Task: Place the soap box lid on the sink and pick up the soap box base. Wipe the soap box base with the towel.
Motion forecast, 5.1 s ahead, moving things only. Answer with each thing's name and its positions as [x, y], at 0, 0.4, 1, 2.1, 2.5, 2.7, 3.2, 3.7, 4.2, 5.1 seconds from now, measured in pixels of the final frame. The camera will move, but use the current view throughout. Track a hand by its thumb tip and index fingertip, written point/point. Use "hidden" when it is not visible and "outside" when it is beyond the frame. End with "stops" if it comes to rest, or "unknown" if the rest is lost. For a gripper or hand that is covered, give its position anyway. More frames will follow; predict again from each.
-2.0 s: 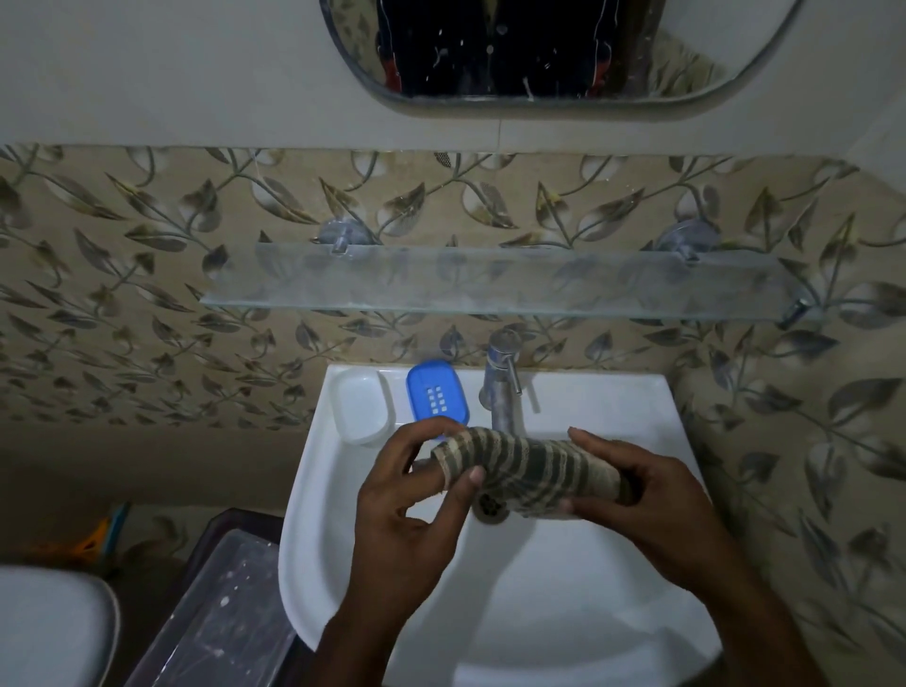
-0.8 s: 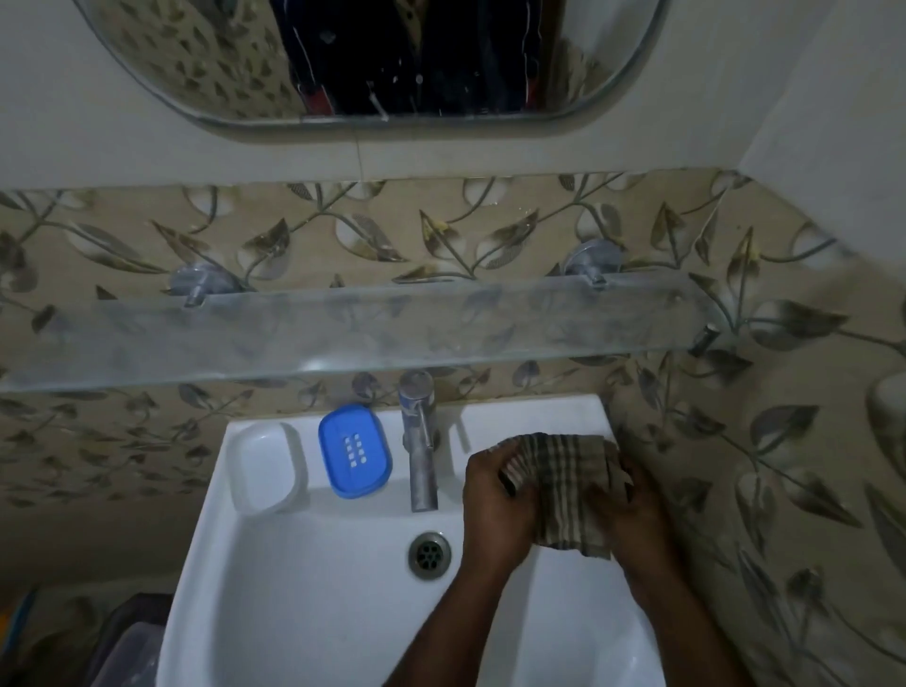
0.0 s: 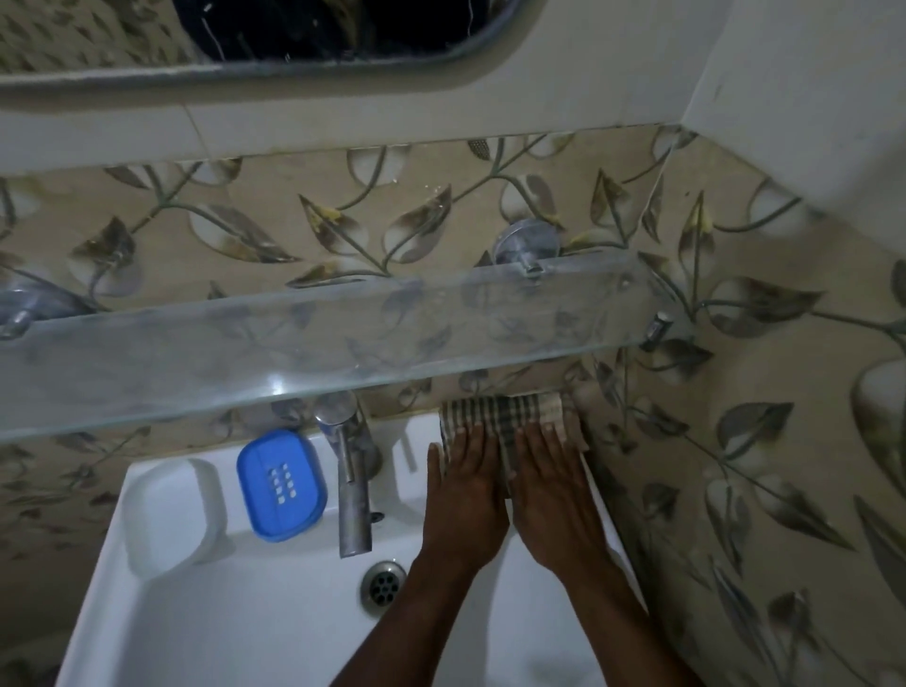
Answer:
striped beige towel: [510, 431] [511, 447] [511, 447] [511, 447] [511, 447] [511, 447] [511, 447] [511, 447] [507, 440] [469, 444]
white soap box lid: [168, 517] [168, 517] [168, 517] [288, 649] [312, 642] [324, 647] [356, 669] [419, 685] [444, 514] [428, 504]
left hand: [493, 488]/[491, 450] [371, 567]/[383, 545] [103, 567]/[134, 558] [293, 651]/[268, 598] [330, 655]/[299, 605] [313, 668]/[292, 618] [302, 657]/[388, 635] [383, 621]/[447, 614] [407, 496]/[432, 485] [395, 484]/[419, 469]
right hand: [523, 479]/[528, 440] [407, 577]/[392, 595] [190, 541]/[187, 556] outside outside outside outside/[400, 684] [471, 501]/[474, 490] [538, 441]/[557, 411] [496, 421]/[492, 401]

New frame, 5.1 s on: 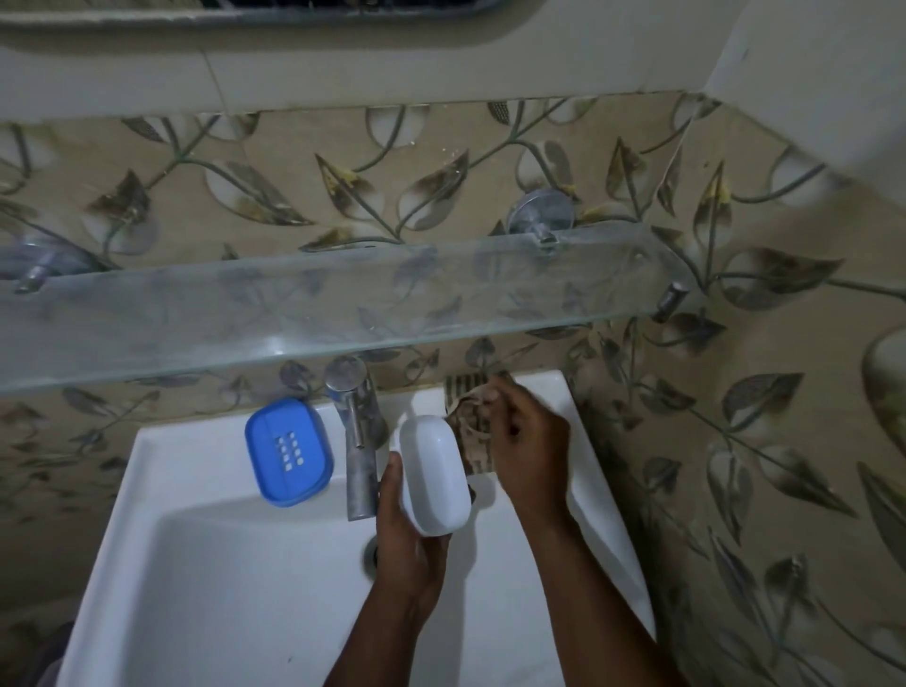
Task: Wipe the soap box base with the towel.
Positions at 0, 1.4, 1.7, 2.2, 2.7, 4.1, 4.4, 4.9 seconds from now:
striped beige towel: [474, 418] outside hidden hidden hidden hidden hidden hidden
white soap box lid: [432, 475] outside outside hidden hidden outside outside outside
left hand: [401, 454]/[424, 441] outside/[184, 632] outside unknown
right hand: [502, 395]/[498, 375] outside unknown

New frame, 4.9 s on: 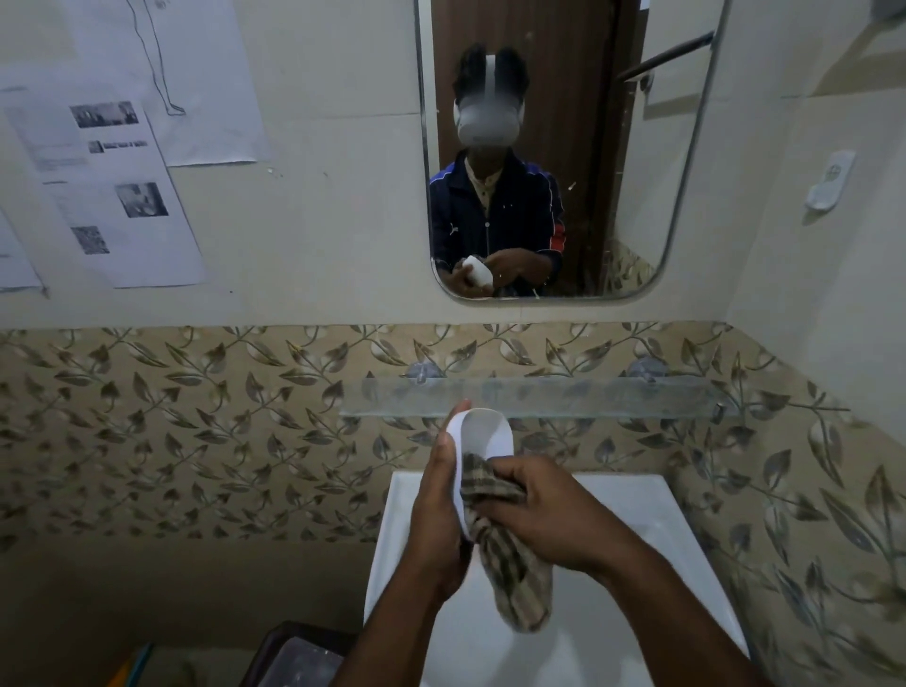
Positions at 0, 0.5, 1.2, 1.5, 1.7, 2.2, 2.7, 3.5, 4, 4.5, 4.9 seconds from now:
striped beige towel: [505, 550] [501, 538] [512, 479] [511, 538] [537, 559] [502, 520] [498, 518] [548, 494] [531, 476] [539, 468] [543, 472]
white soap box lid: [478, 456] [475, 464] [492, 484] [493, 468] [488, 462] [489, 449] [475, 453] [500, 498] [494, 487] [496, 467] [496, 474]
left hand: [447, 433]/[478, 414] [462, 436]/[479, 412] [483, 439]/[515, 432] [472, 438]/[488, 421] [465, 433]/[486, 421] [477, 438]/[525, 486] [443, 419]/[463, 438] [443, 427]/[464, 418] [451, 412]/[468, 478] [439, 417]/[471, 476] [440, 429]/[482, 444]
right hand: [468, 494]/[455, 499] [488, 469]/[490, 481] [503, 448]/[499, 424] [498, 502]/[513, 526] [514, 506]/[545, 519] [492, 533]/[483, 471] [493, 543]/[484, 483] [529, 514]/[508, 484] [514, 479]/[499, 421] [517, 463]/[519, 407] [512, 459]/[518, 407]

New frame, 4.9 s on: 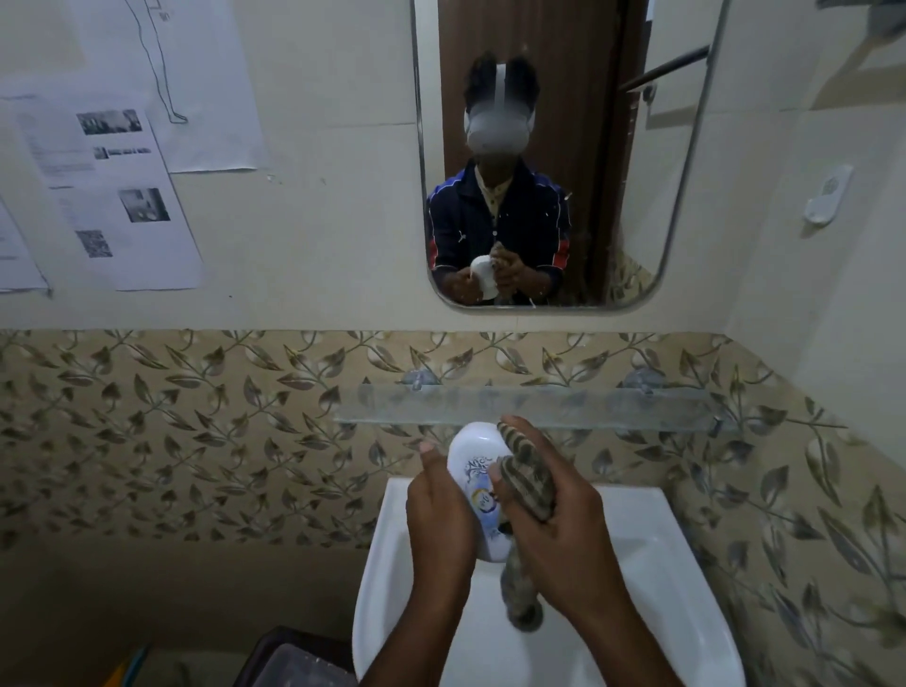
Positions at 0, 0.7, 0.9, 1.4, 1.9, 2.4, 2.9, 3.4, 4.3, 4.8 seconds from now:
striped beige towel: [527, 484] [528, 449] [526, 449] [525, 449] [545, 470] [539, 453] [529, 437] [537, 441] [478, 455] [475, 472]
white soap box lid: [481, 484] [486, 453] [471, 436] [494, 467] [500, 489] [467, 441] [480, 440] [480, 426] [436, 383] [480, 392]
left hand: [428, 437]/[470, 454] [460, 373]/[486, 426] [410, 373]/[449, 408] [460, 399]/[477, 455] [479, 408]/[480, 446] [388, 377]/[443, 420] [418, 386]/[462, 438] [413, 401]/[465, 433] [463, 387]/[491, 380] [437, 392]/[511, 388]
right hand: [496, 470]/[503, 417] [499, 428]/[504, 381] [498, 438]/[501, 387] [488, 435]/[494, 369] [504, 472]/[485, 443] [503, 427]/[508, 388] [504, 423]/[509, 361] [496, 421]/[519, 360] [438, 444]/[457, 359] [446, 467]/[449, 375]

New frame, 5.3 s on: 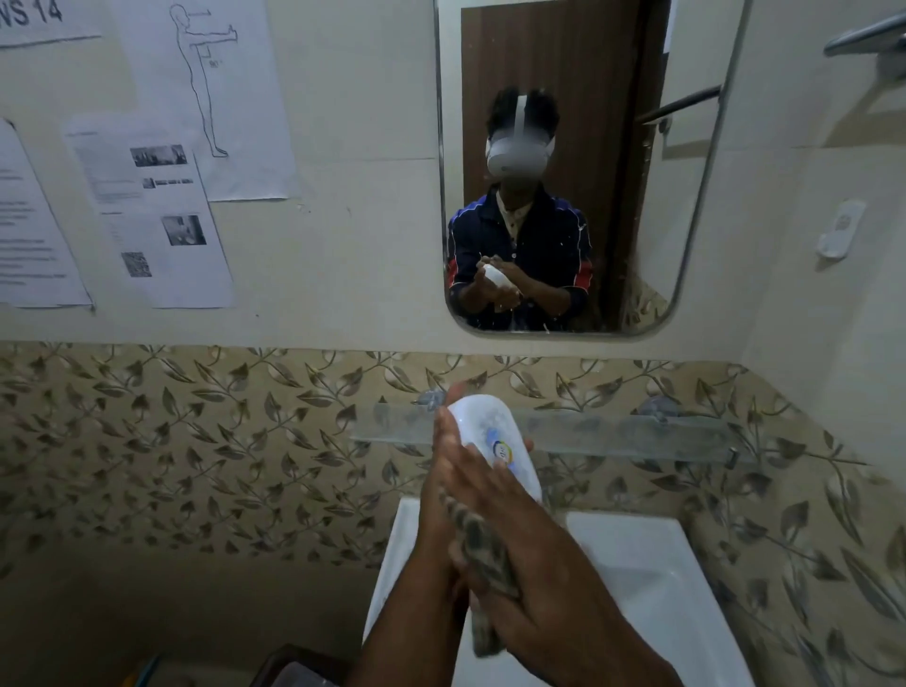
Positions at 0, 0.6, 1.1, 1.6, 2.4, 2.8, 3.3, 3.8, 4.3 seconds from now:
striped beige towel: [483, 552] [523, 539] [521, 553] [544, 577] [503, 544] [500, 500] [492, 520] [569, 533] [632, 586]
white soap box lid: [495, 450] [479, 462] [473, 464] [503, 469] [490, 486] [501, 478] [489, 493] [507, 530] [553, 574]
left hand: [457, 446]/[494, 449] [448, 427]/[516, 424] [448, 445]/[495, 449] [476, 420]/[461, 401] [437, 428]/[494, 433] [458, 425]/[503, 412] [437, 432]/[499, 427] [489, 453]/[536, 483] [566, 495]/[570, 518]
right hand: [451, 549]/[438, 457] [496, 498]/[495, 426] [495, 516]/[501, 445] [537, 484]/[549, 490] [518, 549]/[479, 522] [509, 505]/[500, 494] [510, 513]/[480, 519] [589, 480]/[542, 479] [665, 544]/[615, 530]

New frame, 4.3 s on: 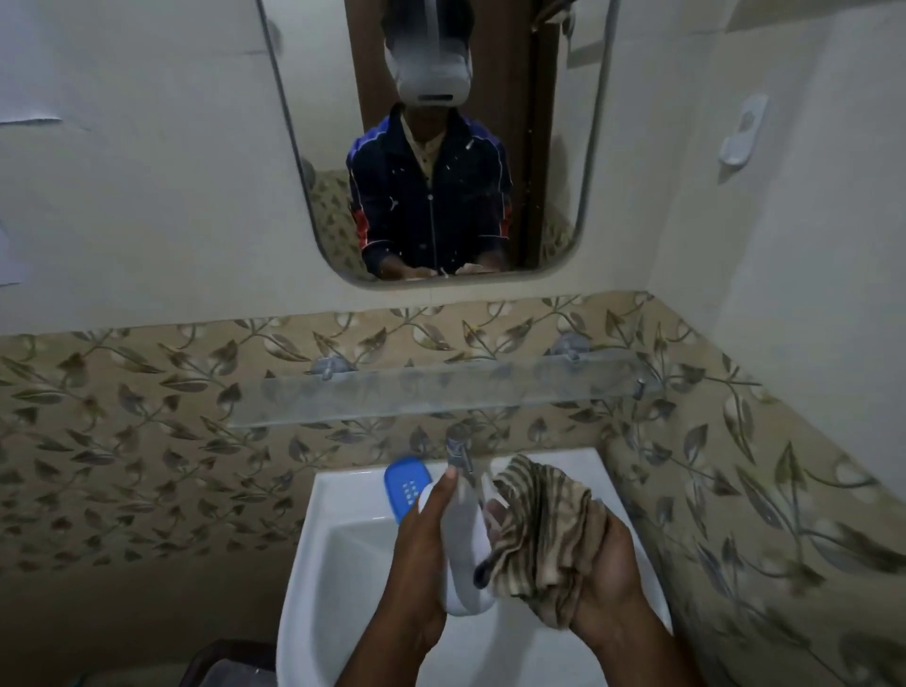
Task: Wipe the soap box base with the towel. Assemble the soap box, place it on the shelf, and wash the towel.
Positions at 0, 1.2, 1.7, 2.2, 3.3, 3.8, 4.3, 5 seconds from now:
striped beige towel: [544, 538] [541, 477] stops
white soap box lid: [460, 545] [485, 533] [481, 551] [445, 555] [305, 596] [312, 573] [348, 557] [442, 532]
left hand: [467, 460]/[478, 479] [505, 475]/[509, 507] [460, 501]/[486, 513] [427, 492]/[447, 502] [257, 547]/[313, 554] [290, 510]/[328, 542] [308, 518]/[355, 530] [409, 493]/[404, 516]
right hand: [573, 492]/[525, 483] [565, 477]/[571, 471] [554, 493]/[554, 479] [541, 483]/[554, 463] [401, 519]/[398, 537] [404, 530]/[402, 540] [318, 591]/[354, 538] [418, 572]/[453, 516]

